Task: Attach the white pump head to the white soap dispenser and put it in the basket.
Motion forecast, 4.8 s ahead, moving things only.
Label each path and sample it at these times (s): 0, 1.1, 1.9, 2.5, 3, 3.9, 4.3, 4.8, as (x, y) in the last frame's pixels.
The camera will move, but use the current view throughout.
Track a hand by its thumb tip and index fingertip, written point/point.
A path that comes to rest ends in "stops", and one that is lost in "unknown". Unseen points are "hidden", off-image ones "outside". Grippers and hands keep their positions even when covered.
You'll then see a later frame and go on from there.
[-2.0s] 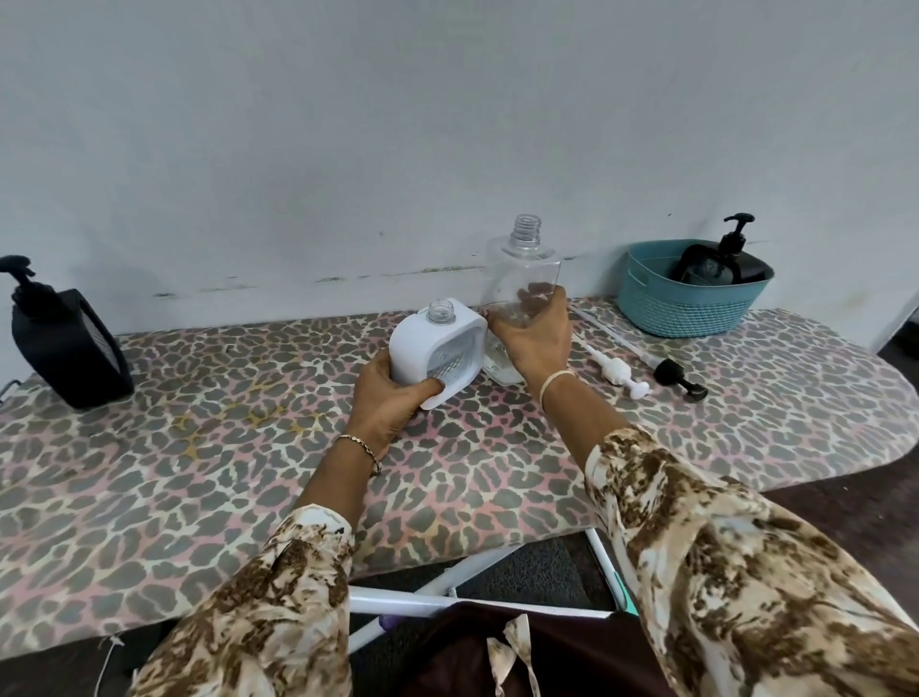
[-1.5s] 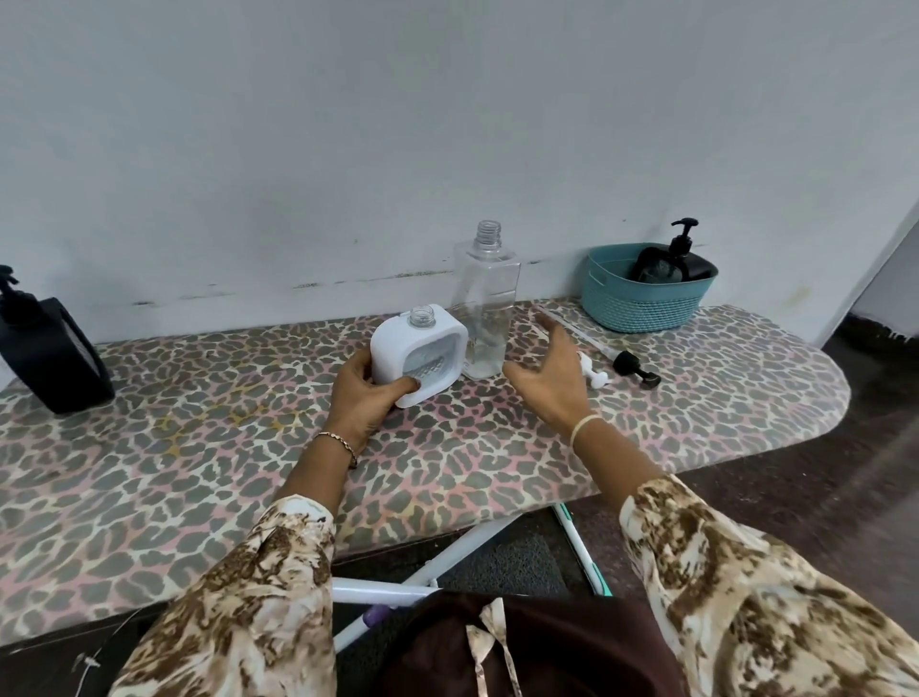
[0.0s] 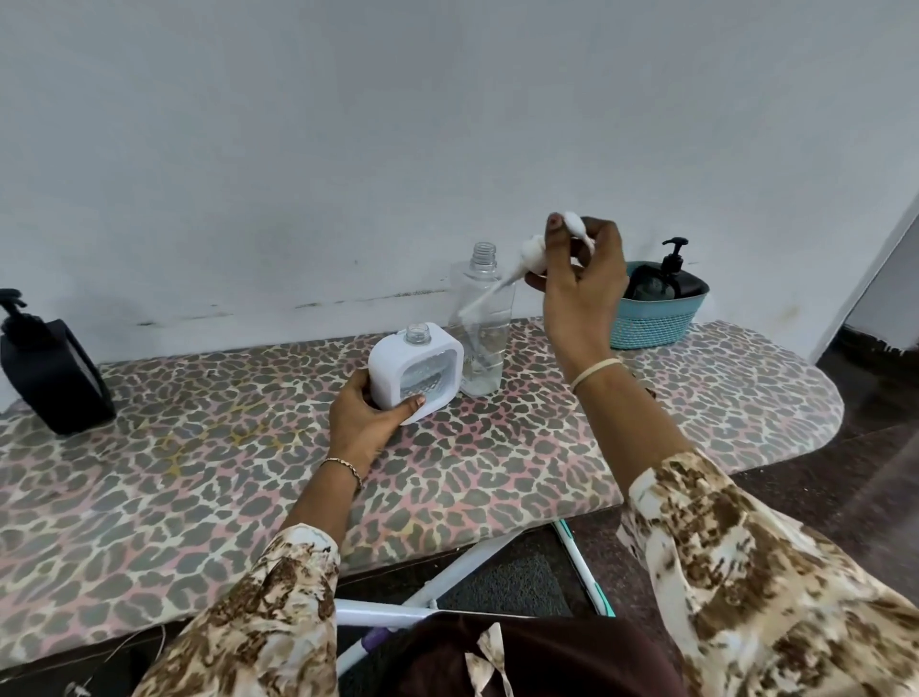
white square soap dispenser: (416, 374) (410, 377) (406, 377) (404, 378) (405, 377) (404, 377) (419, 384) (515, 387)
white pump head: (541, 250) (421, 312) (416, 315) (415, 316) (417, 316) (418, 318) (422, 330) (518, 320)
left hand: (424, 400)/(389, 370) (420, 389)/(391, 364) (419, 389)/(388, 367) (419, 390)/(388, 368) (419, 390)/(388, 370) (422, 392)/(387, 373) (426, 397)/(393, 370) (507, 407)/(489, 378)
right hand: (556, 215)/(564, 228) (402, 314)/(422, 296) (413, 322)/(431, 300) (411, 331)/(437, 294) (410, 331)/(427, 298) (410, 323)/(420, 312) (420, 359)/(431, 317) (548, 375)/(527, 340)

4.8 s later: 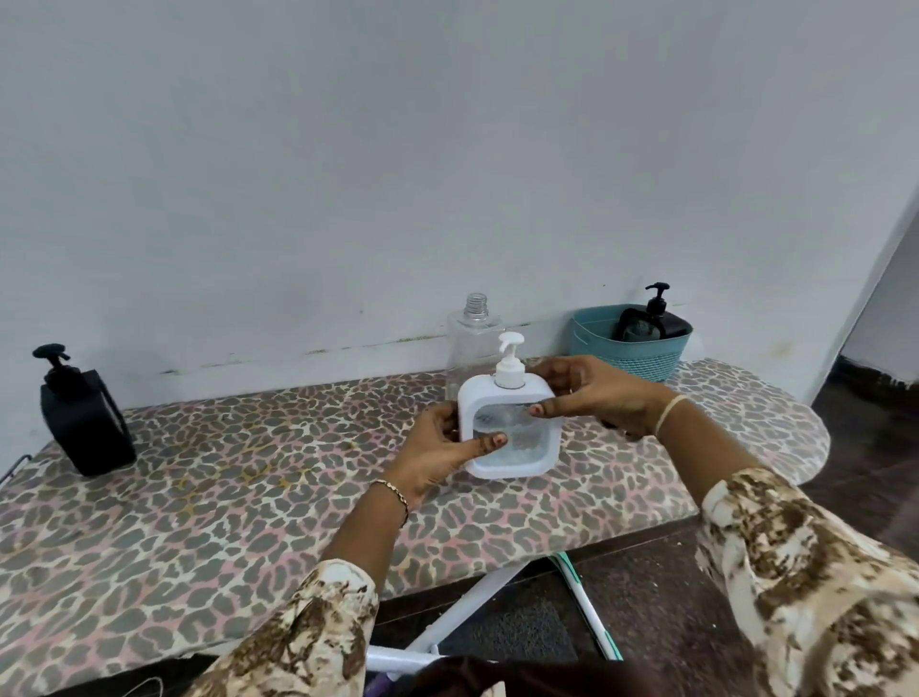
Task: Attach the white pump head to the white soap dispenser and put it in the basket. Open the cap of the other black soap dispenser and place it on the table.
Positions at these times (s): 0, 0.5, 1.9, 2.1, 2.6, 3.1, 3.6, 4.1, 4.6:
white square soap dispenser: (508, 425) (597, 346) (623, 331) stops
white pump head: (510, 364) (602, 294) (635, 303) stops
black square soap dispenser: (88, 423) (88, 423) (88, 423) (88, 423) (88, 423) (88, 423) (88, 423) (84, 411) (129, 397)
black pump head: (60, 369) (60, 369) (60, 369) (60, 369) (60, 369) (60, 369) (60, 369) (60, 362) (107, 352)
left hand: (500, 445)/(484, 418) (593, 353)/(570, 325) (613, 379)/(600, 323) (611, 385)/(599, 324) (608, 417)/(594, 365) (445, 451)/(430, 415) (221, 428)/(115, 407) (125, 416)/(13, 414) (161, 408)/(107, 398)
right hand: (537, 414)/(518, 382) (614, 331)/(616, 314) (626, 327)/(654, 322) (637, 319)/(649, 328) (602, 371)/(607, 363) (458, 440)/(456, 422) (310, 449)/(314, 429) (292, 434)/(296, 419) (295, 435)/(300, 417)

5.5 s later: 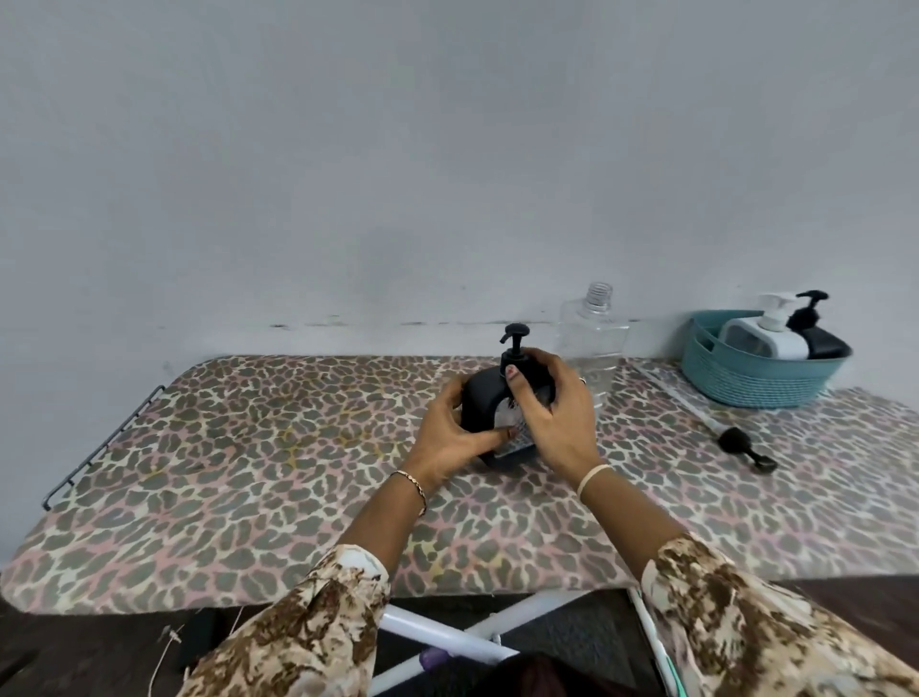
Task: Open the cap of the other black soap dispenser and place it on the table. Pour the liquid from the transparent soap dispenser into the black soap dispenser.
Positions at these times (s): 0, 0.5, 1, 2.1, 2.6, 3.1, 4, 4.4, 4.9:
black square soap dispenser: (503, 411) (515, 428) (523, 429) (514, 428) (512, 429) (516, 429) (489, 405) stops
black pump head: (515, 351) (538, 369) (539, 368) (535, 369) (537, 371) (558, 353) (724, 415) (670, 431) (677, 438)
left hand: (512, 432)/(488, 384) (538, 456)/(509, 401) (530, 461)/(501, 407) (531, 455)/(505, 408) (531, 456)/(503, 405) (533, 456)/(501, 405) (501, 437)/(467, 395) (507, 435)/(469, 398) (503, 427)/(474, 390)
right hand: (510, 366)/(520, 353) (510, 377)/(532, 368) (519, 391)/(525, 367) (508, 380)/(546, 359) (515, 383)/(532, 374) (528, 360)/(541, 357) (691, 417)/(717, 393) (644, 439)/(666, 421) (600, 382)/(664, 360)

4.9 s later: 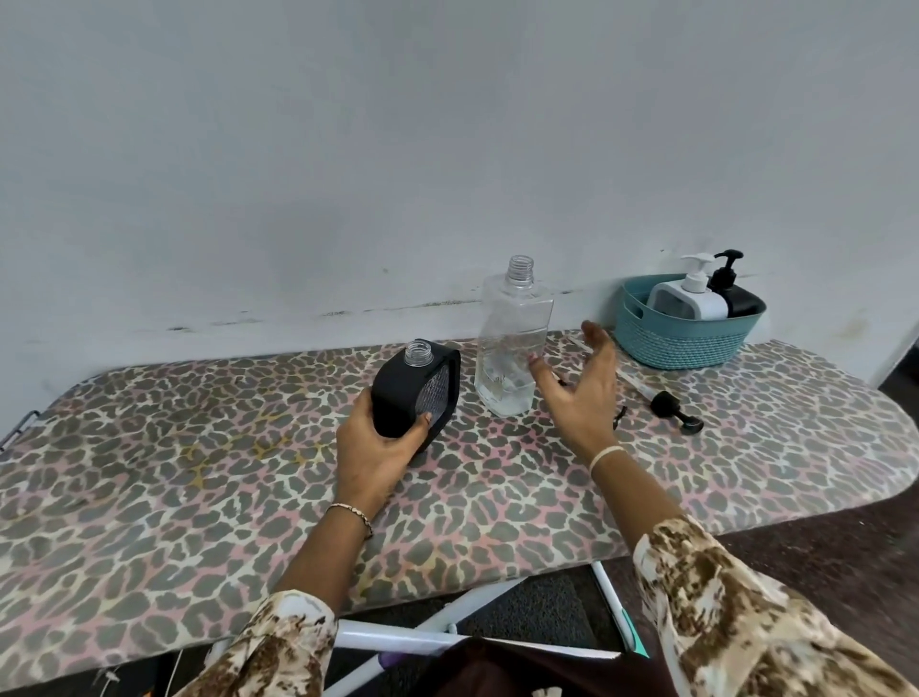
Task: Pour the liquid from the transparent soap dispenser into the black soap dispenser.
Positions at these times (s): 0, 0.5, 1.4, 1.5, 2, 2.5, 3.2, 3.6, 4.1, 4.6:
tall transparent bottle: (511, 339) (485, 333) (476, 356) (473, 358) (475, 357) (478, 351) (478, 353) (481, 354) (483, 356) (491, 366)
right hand: (525, 360)/(589, 331) (473, 355)/(504, 320) (516, 371)/(489, 322) (513, 369)/(486, 321) (521, 347)/(482, 309) (523, 329)/(481, 300) (521, 322)/(483, 300) (521, 323)/(482, 299) (517, 325)/(482, 303) (514, 325)/(483, 307)

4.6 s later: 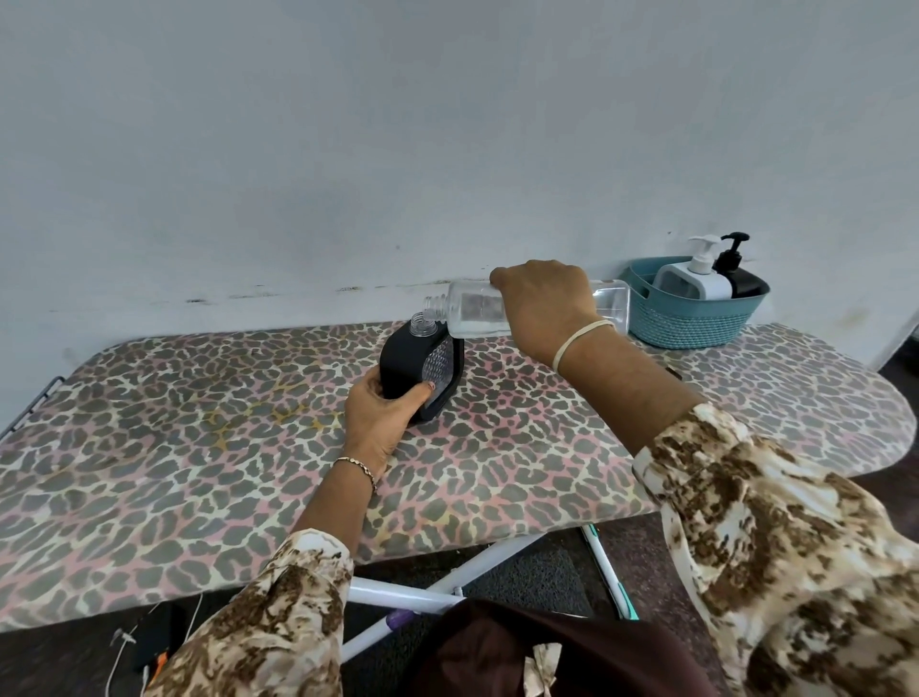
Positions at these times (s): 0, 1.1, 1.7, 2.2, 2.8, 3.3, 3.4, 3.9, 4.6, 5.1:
tall transparent bottle: (527, 308) (527, 307) (525, 305) (526, 304) (525, 301) (524, 299) (524, 299) (523, 296) (523, 291) (522, 287)
right hand: (529, 297)/(499, 280) (530, 294)/(499, 280) (529, 292)/(501, 280) (527, 292)/(500, 280) (524, 288)/(497, 280) (523, 287)/(498, 282) (523, 287)/(498, 282) (519, 283)/(498, 281) (515, 277)/(494, 275) (511, 272)/(493, 271)

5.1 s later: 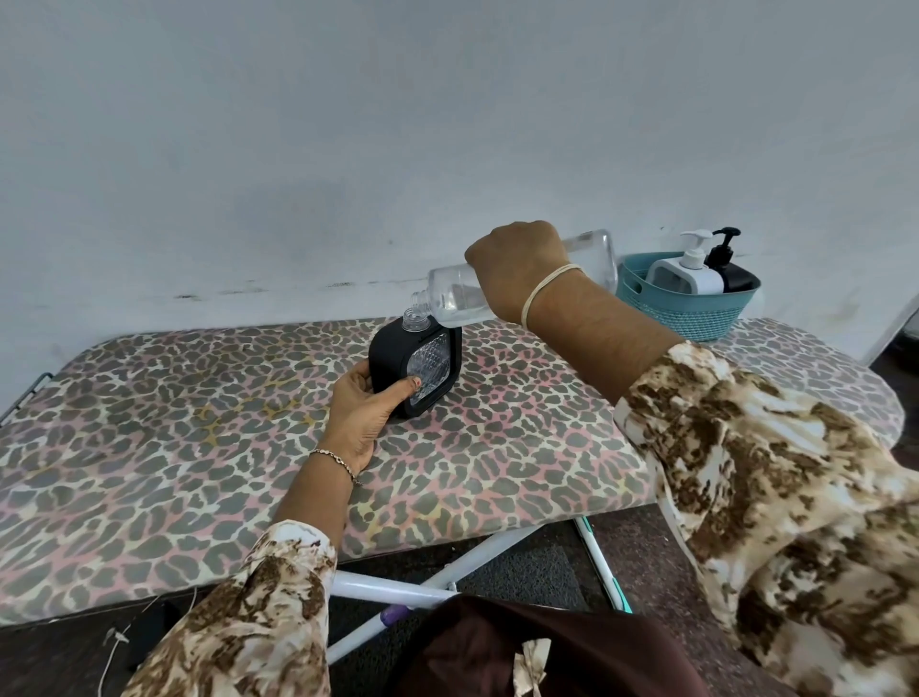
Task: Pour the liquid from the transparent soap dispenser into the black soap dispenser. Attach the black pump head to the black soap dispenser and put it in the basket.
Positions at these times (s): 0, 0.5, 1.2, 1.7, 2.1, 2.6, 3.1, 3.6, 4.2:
tall transparent bottle: (513, 280) (510, 278) (510, 273) (508, 271) (507, 269) (506, 267) (509, 311) (512, 299) (506, 302)
right hand: (502, 265)/(484, 264) (498, 260)/(482, 261) (489, 255)/(473, 252) (491, 254)/(475, 251) (488, 254)/(472, 248) (485, 252)/(469, 249) (524, 336)/(497, 291) (492, 322)/(521, 290) (481, 325)/(520, 297)

